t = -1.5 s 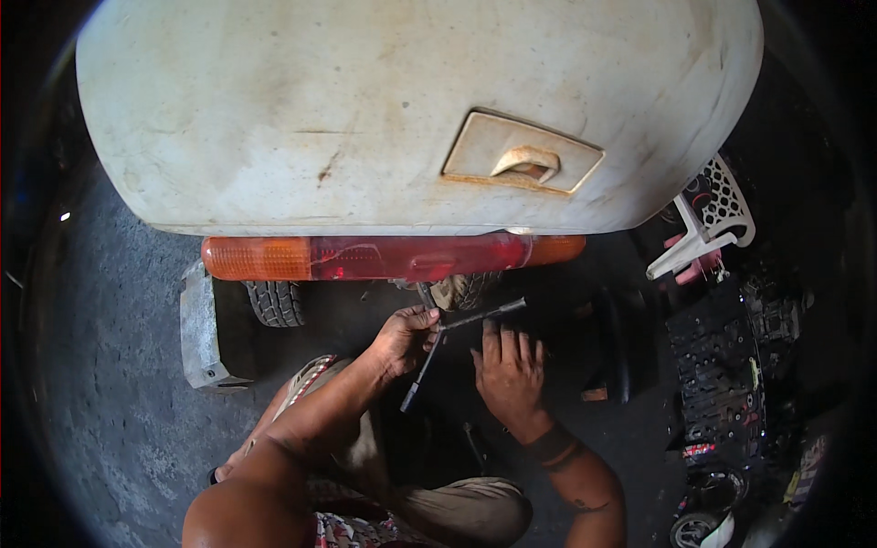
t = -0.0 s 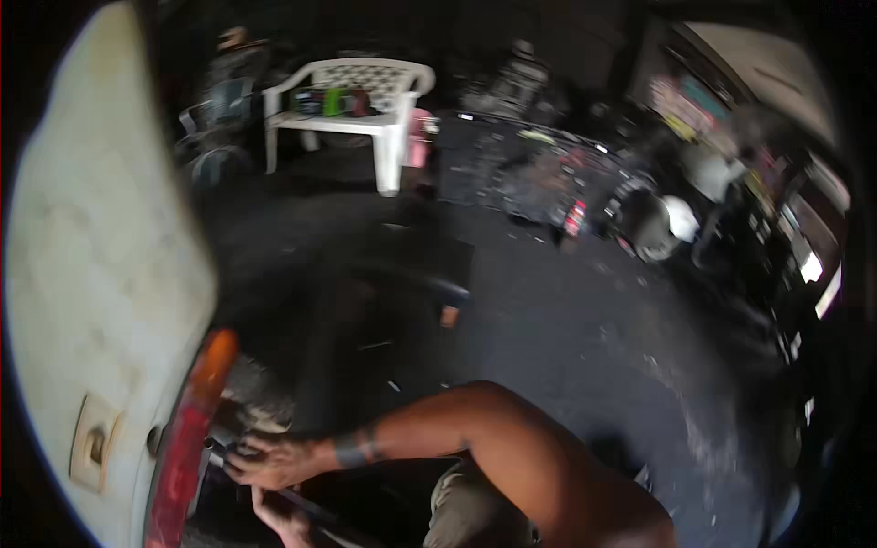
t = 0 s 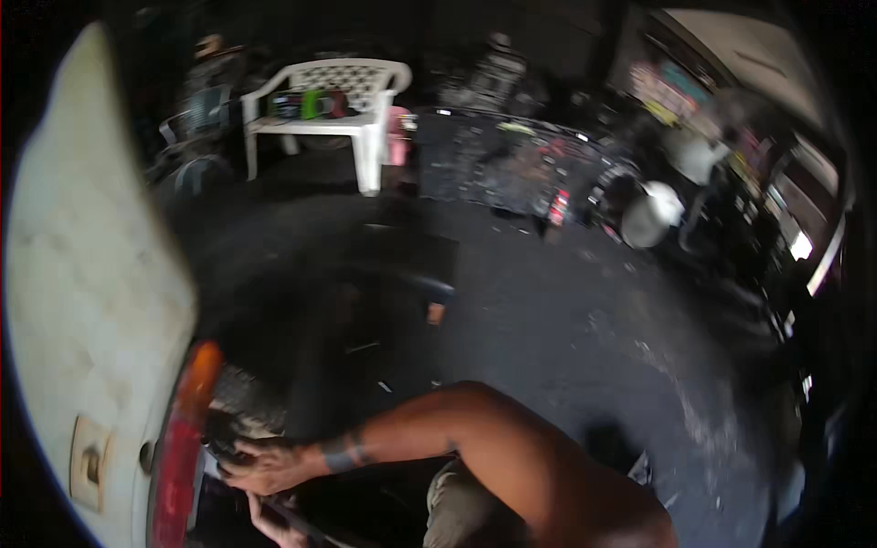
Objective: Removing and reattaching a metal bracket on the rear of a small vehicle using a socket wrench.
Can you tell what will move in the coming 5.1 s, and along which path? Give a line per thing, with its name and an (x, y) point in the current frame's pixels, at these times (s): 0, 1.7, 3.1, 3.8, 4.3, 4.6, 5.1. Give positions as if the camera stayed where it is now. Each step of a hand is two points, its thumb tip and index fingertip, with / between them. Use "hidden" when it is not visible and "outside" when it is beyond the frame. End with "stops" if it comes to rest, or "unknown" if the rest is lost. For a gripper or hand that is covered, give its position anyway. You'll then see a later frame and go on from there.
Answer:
Y-shaped socket wrench: (260, 490) (268, 465) (267, 473) (278, 467) (287, 499) (270, 481) (281, 476)
left hand: (252, 495)/(255, 469) (259, 481)/(257, 471) (254, 469)/(257, 466) (258, 463)/(261, 462) (258, 480)/(264, 481) (245, 488)/(255, 483) (249, 468)/(254, 469)
right hand: (251, 480)/(229, 473) (299, 463)/(286, 451) (288, 486)/(254, 467) (295, 476)/(275, 451) (291, 503)/(294, 488) (264, 473)/(283, 497) (305, 480)/(305, 464)

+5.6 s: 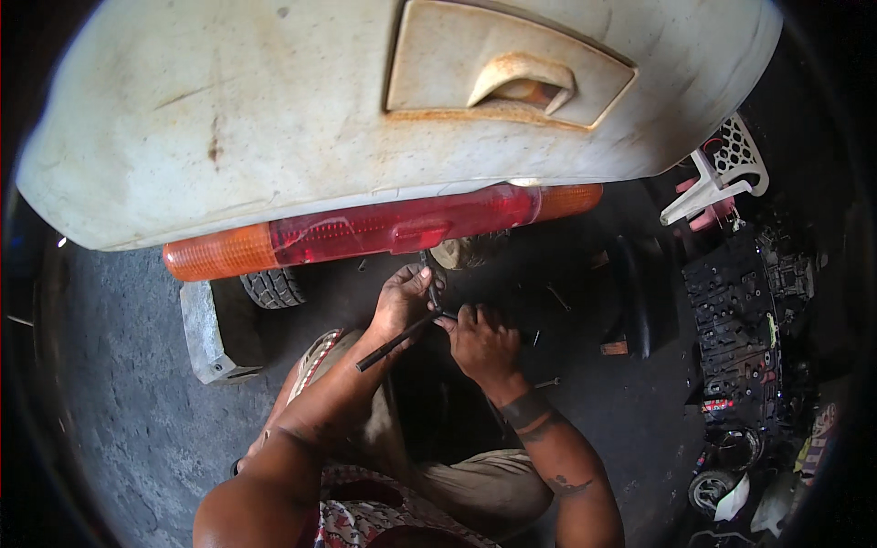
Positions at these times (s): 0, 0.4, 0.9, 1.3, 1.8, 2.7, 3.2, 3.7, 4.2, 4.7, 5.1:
Y-shaped socket wrench: (437, 311) (455, 302) (423, 309) (443, 307) (440, 304) (437, 309) (468, 358) (483, 311) (496, 295) stops
left hand: (428, 268)/(433, 274) (413, 312)/(468, 304) (420, 300)/(431, 309) (447, 292)/(436, 312) (457, 285)/(440, 309) (449, 299)/(414, 316) (481, 379)/(451, 361) (481, 297)/(483, 299) (491, 282)/(493, 281) stops
right hand: (446, 319)/(469, 312) (439, 315)/(447, 311) (496, 312)/(511, 300) (548, 300)/(547, 278) (469, 318)/(486, 313) (463, 323)/(474, 327) (497, 383)/(505, 386) (520, 322)/(520, 315) (545, 291)/(553, 283) (551, 290)/(558, 285) (552, 301)/(563, 293)

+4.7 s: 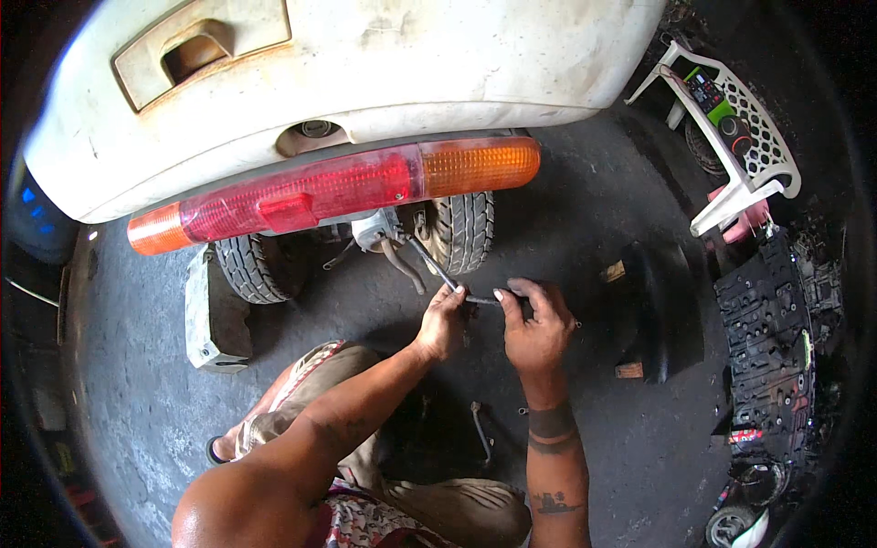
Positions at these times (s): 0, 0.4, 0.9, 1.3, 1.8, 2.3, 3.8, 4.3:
Y-shaped socket wrench: (462, 296) (463, 298) (468, 294) (467, 296) (470, 292) (475, 284) (461, 291) (467, 279)
left hand: (461, 288)/(468, 284) (463, 288)/(466, 289) (465, 286)/(473, 284) (465, 287)/(473, 283) (467, 283)/(473, 280) (471, 276)/(480, 277) (463, 282)/(470, 283) (463, 268)/(467, 276)
right hand: (508, 291)/(517, 285) (511, 304)/(524, 295) (510, 302)/(524, 289) (513, 303)/(526, 292) (511, 300)/(521, 291) (497, 310)/(510, 295) (468, 340)/(473, 322) (471, 316)/(480, 293)

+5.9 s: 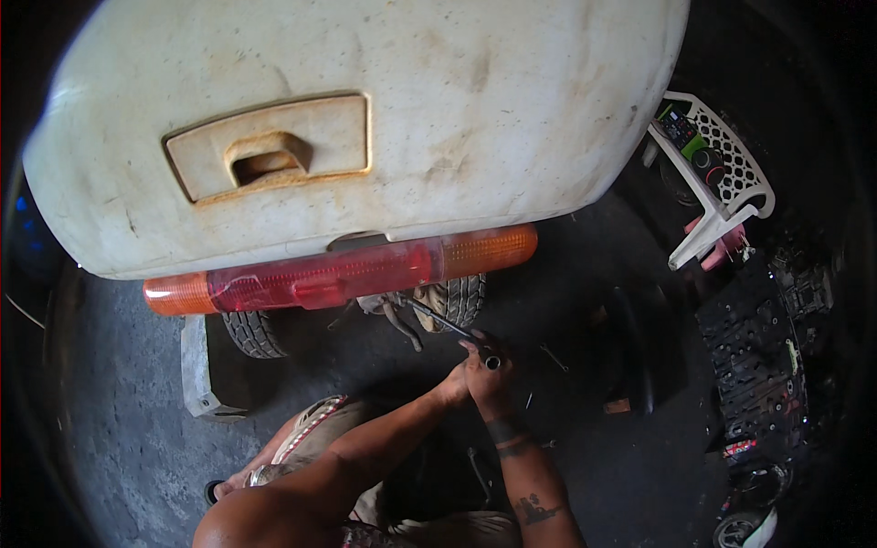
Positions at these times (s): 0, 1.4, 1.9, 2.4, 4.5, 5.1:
Y-shaped socket wrench: (482, 348) (472, 342) (475, 340) (468, 369) (376, 371) (408, 354)
left hand: (493, 367)/(499, 361) (477, 371)/(481, 387) (477, 372)/(488, 388) (476, 360)/(479, 368) (378, 380)/(381, 369) (409, 358)/(411, 352)
right hand: (472, 343)/(475, 334) (516, 306)/(503, 306) (539, 290)/(520, 302) (537, 343)/(513, 342) (414, 300)/(415, 311) (399, 315)/(405, 322)

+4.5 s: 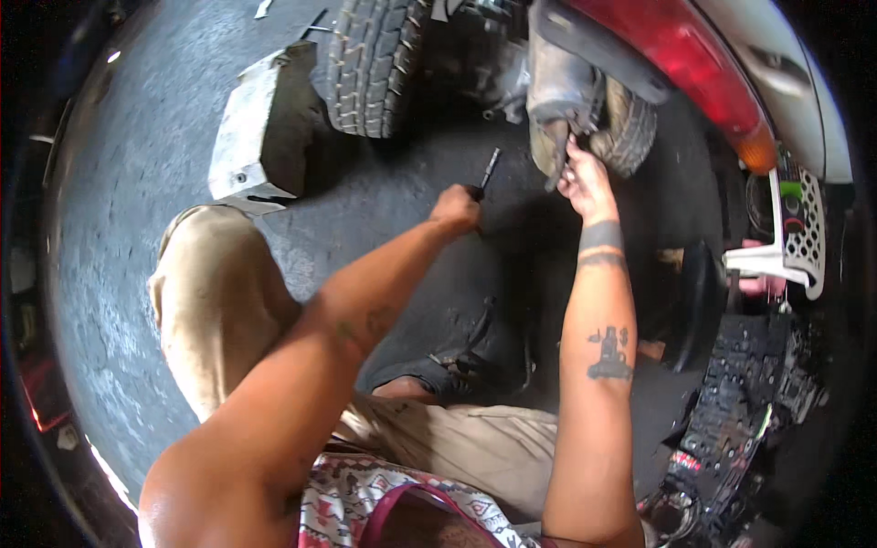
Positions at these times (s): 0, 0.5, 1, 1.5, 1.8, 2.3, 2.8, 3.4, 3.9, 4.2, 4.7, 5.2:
Y-shaped socket wrench: (478, 196) (528, 192) (529, 188) (535, 188) (536, 186) (530, 201) (529, 212) (540, 215) (530, 209) (544, 215) (541, 217) (536, 212)
left hand: (480, 207)/(482, 197) (531, 196)/(530, 191) (531, 190)/(533, 182) (541, 191)/(540, 184) (540, 186)/(538, 179) (518, 210)/(529, 212) (523, 220)/(535, 220) (537, 218)/(551, 229) (533, 218)/(534, 209) (533, 211)/(547, 227) (546, 224)/(546, 218) (539, 212)/(552, 223)
right hand: (571, 138)/(567, 149) (555, 143)/(553, 155) (547, 149)/(558, 158) (547, 154)/(553, 157) stops

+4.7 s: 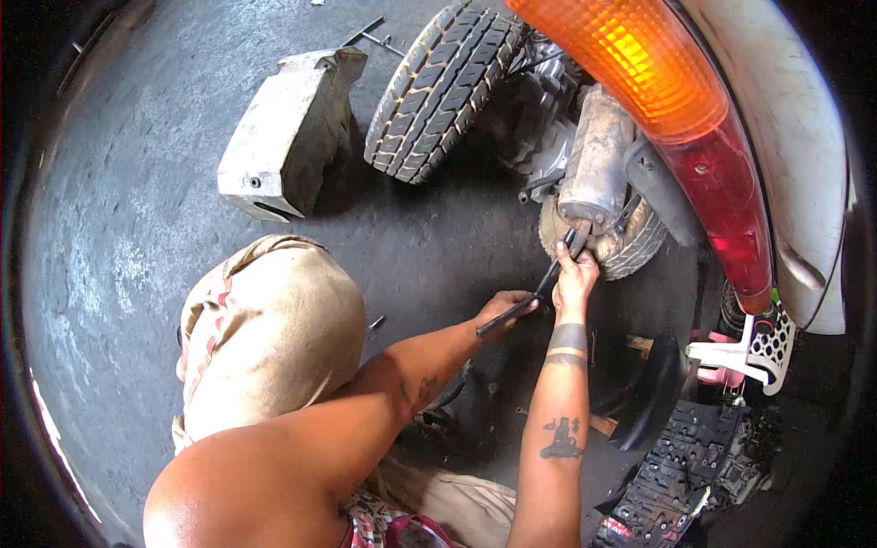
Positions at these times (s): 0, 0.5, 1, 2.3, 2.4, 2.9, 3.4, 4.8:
left hand: (539, 303)/(539, 295) (534, 290)/(544, 302) (515, 281)/(534, 294) (525, 294)/(523, 281) (513, 299)/(510, 285) (534, 300)/(531, 282) (552, 296)/(551, 287) (511, 294)/(517, 304)

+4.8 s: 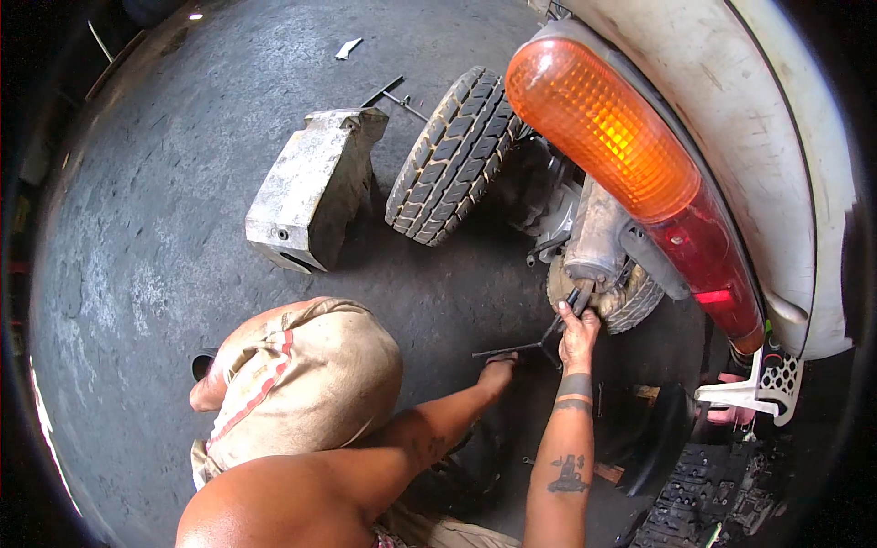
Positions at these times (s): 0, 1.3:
left hand: (519, 350)/(525, 358) (542, 359)/(533, 323)

